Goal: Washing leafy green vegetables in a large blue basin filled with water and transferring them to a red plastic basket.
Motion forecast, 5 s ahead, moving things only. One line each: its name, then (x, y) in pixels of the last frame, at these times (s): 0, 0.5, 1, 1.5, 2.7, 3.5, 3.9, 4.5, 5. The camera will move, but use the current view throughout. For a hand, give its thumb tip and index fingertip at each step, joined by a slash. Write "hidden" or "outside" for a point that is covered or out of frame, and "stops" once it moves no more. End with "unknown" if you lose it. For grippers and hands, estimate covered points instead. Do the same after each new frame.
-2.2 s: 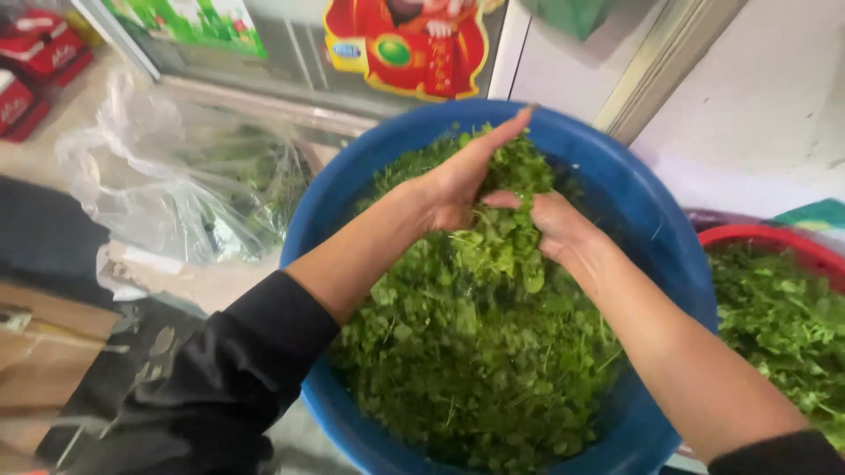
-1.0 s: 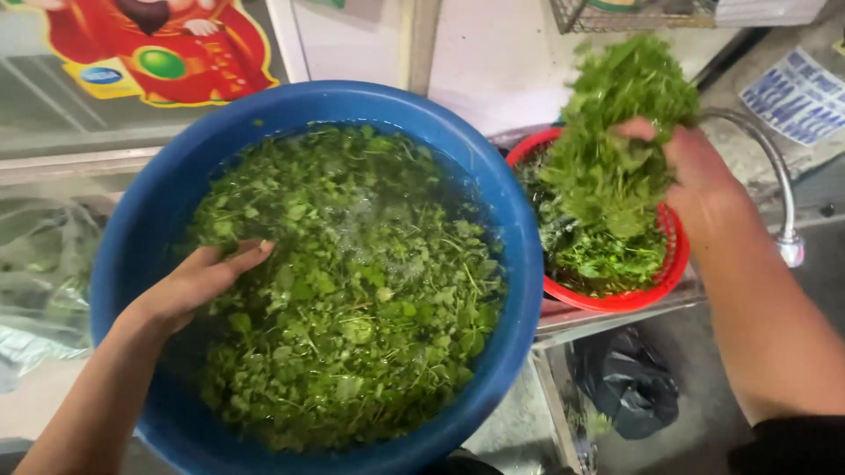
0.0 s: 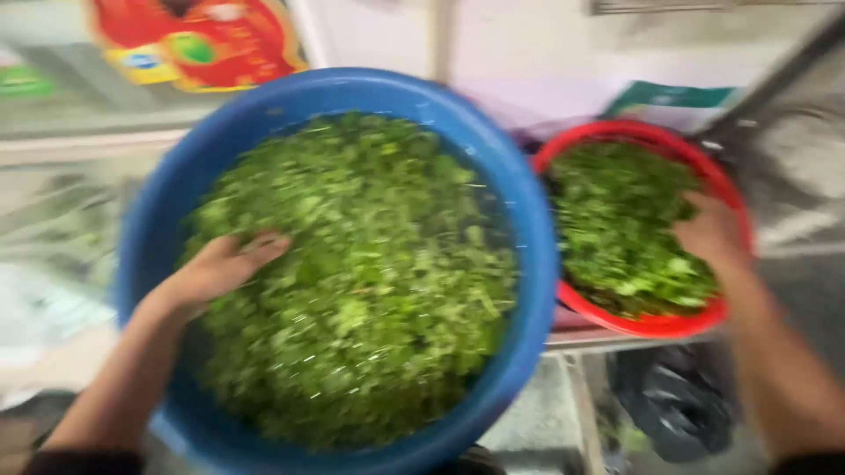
left hand: (281, 246)/(283, 239) (261, 179)/(258, 169) (294, 172)/(280, 165) (291, 219)/(287, 213) (314, 306)/(316, 303) (224, 243)/(249, 281) (174, 208)/(211, 216) (243, 263)/(231, 265) (269, 323)/(279, 329)
right hand: (679, 219)/(684, 183) (412, 162)/(402, 139) (291, 174)/(326, 146) (315, 227)/(323, 192) (359, 285)/(373, 265) (687, 432)/(689, 417) (503, 280)/(500, 274) (377, 237)/(422, 203) (382, 343)/(438, 294)

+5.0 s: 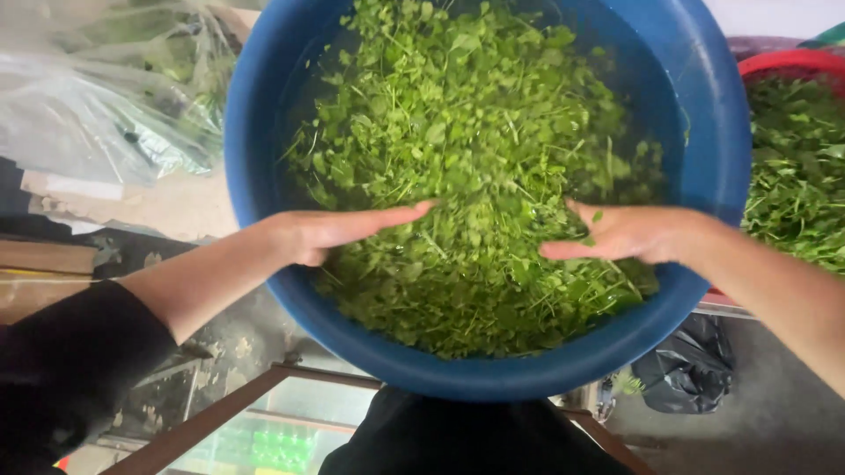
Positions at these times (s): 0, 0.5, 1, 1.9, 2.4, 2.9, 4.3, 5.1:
bunch of leafy greens: hidden (467, 296) (583, 111) outside outside outside hidden hidden
left hand: (438, 202)/(409, 212) (470, 198)/(459, 220) outside/(693, 47) (397, 132)/(368, 89) (406, 141)/(368, 112) (412, 146)/(376, 126) (418, 147)/(385, 121) unknown
right hand: (524, 251)/(571, 212) (447, 235)/(502, 243) (580, 69)/(574, 61) outside outside outside (784, 149)/(787, 114) (819, 125)/(810, 118)

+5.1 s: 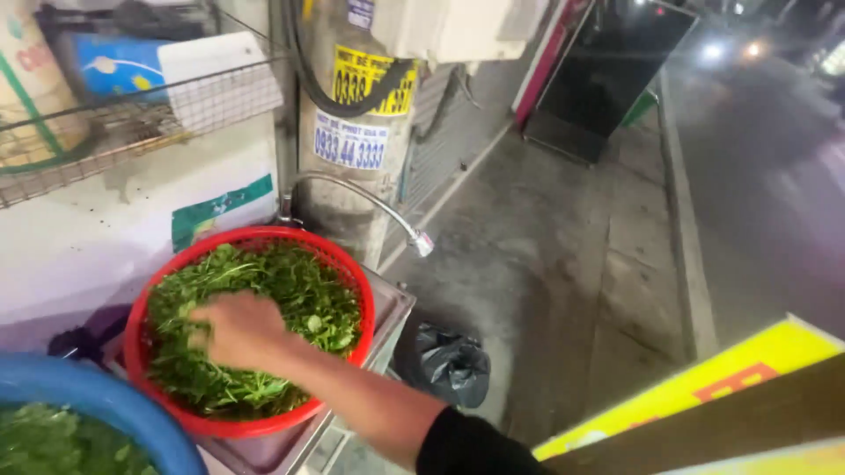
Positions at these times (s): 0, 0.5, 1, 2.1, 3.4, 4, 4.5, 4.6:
right hand: (180, 338)/(186, 326) (138, 360)/(87, 335) outside outside outside outside outside outside

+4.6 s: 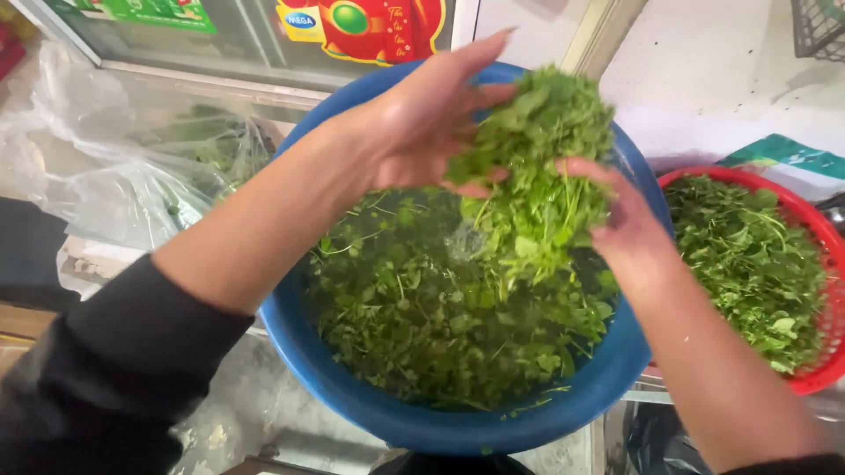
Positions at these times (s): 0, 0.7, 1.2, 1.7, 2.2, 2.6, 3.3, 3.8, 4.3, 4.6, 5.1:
bunch of leafy greens: (541, 172) outside (784, 237) (798, 230) hidden hidden hidden hidden hidden hidden hidden
left hand: (500, 37)/(524, 88) (409, 234)/(400, 210) (427, 217)/(412, 202) (432, 214)/(420, 196) (427, 217)/(417, 203) (427, 221)/(416, 200) (364, 193)/(350, 166) (366, 149)/(361, 132) (363, 139)/(366, 138) (362, 169)/(360, 172) (373, 219)/(371, 225)
right hand: (586, 246)/(557, 174) outside (749, 280)/(806, 235) (834, 259)/outside (828, 231)/(830, 211) (752, 271)/(748, 243) (559, 188)/(563, 176) (468, 97)/(478, 103) (382, 108)/(412, 125) (373, 151)/(395, 159) (389, 230)/(414, 228)

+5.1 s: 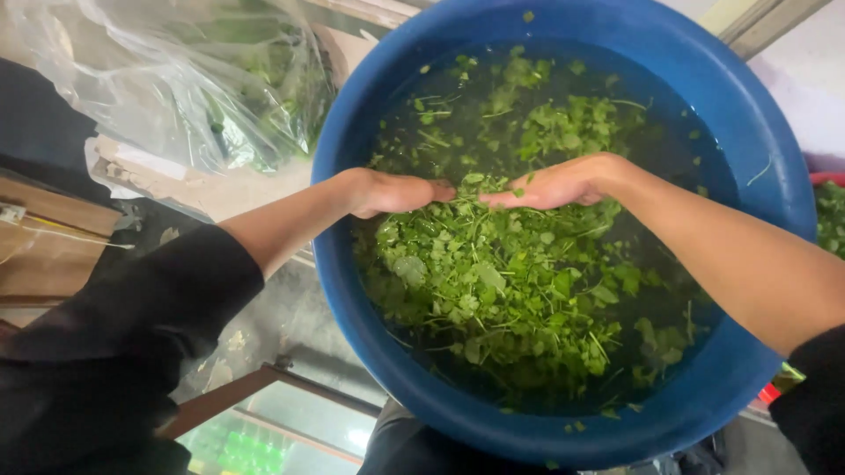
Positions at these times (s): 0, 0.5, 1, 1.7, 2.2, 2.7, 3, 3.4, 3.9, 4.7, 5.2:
bunch of leafy greens: (488, 264) (502, 322) (488, 333) (515, 272) (685, 180) outside outside outside hidden hidden hidden
left hand: (460, 189)/(446, 188) (486, 258)/(465, 257) (474, 281)/(450, 268) (554, 227)/(534, 221) (802, 125)/(720, 95) (462, 189)/(446, 162) (475, 200)/(455, 173) (485, 208)/(463, 177) (457, 201)/(446, 173) (487, 256)/(467, 243) (444, 229)/(448, 232)
right hand: (475, 205)/(494, 198) (515, 285)/(533, 286) (513, 296)/(520, 314) (526, 222)/(551, 248) (691, 166)/(666, 158) outside outside outside outside (627, 286)/(606, 273) (668, 186)/(655, 174)

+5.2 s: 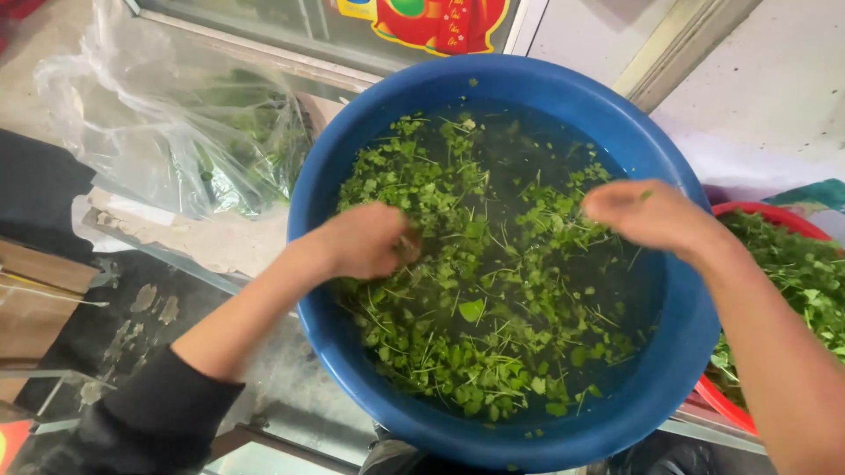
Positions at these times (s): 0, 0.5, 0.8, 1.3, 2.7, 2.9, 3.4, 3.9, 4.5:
bunch of leafy greens: hidden hidden hidden hidden (467, 356) (473, 362) (456, 369) (414, 345) (587, 228)
left hand: (406, 254)/(411, 258) (378, 198)/(361, 177) (378, 192)/(360, 165) (384, 155)/(375, 153) (446, 311)/(439, 300) (424, 293)/(419, 272) (425, 319)/(414, 315) (412, 318)/(397, 320) (609, 118)/(590, 124)
right hand: (585, 208)/(579, 201) (555, 167)/(564, 185) (517, 132)/(526, 150) (419, 101)/(425, 119) (459, 299)/(490, 305) (477, 311)/(513, 329) (476, 316)/(491, 335) (440, 284)/(425, 294) (676, 205)/(661, 189)

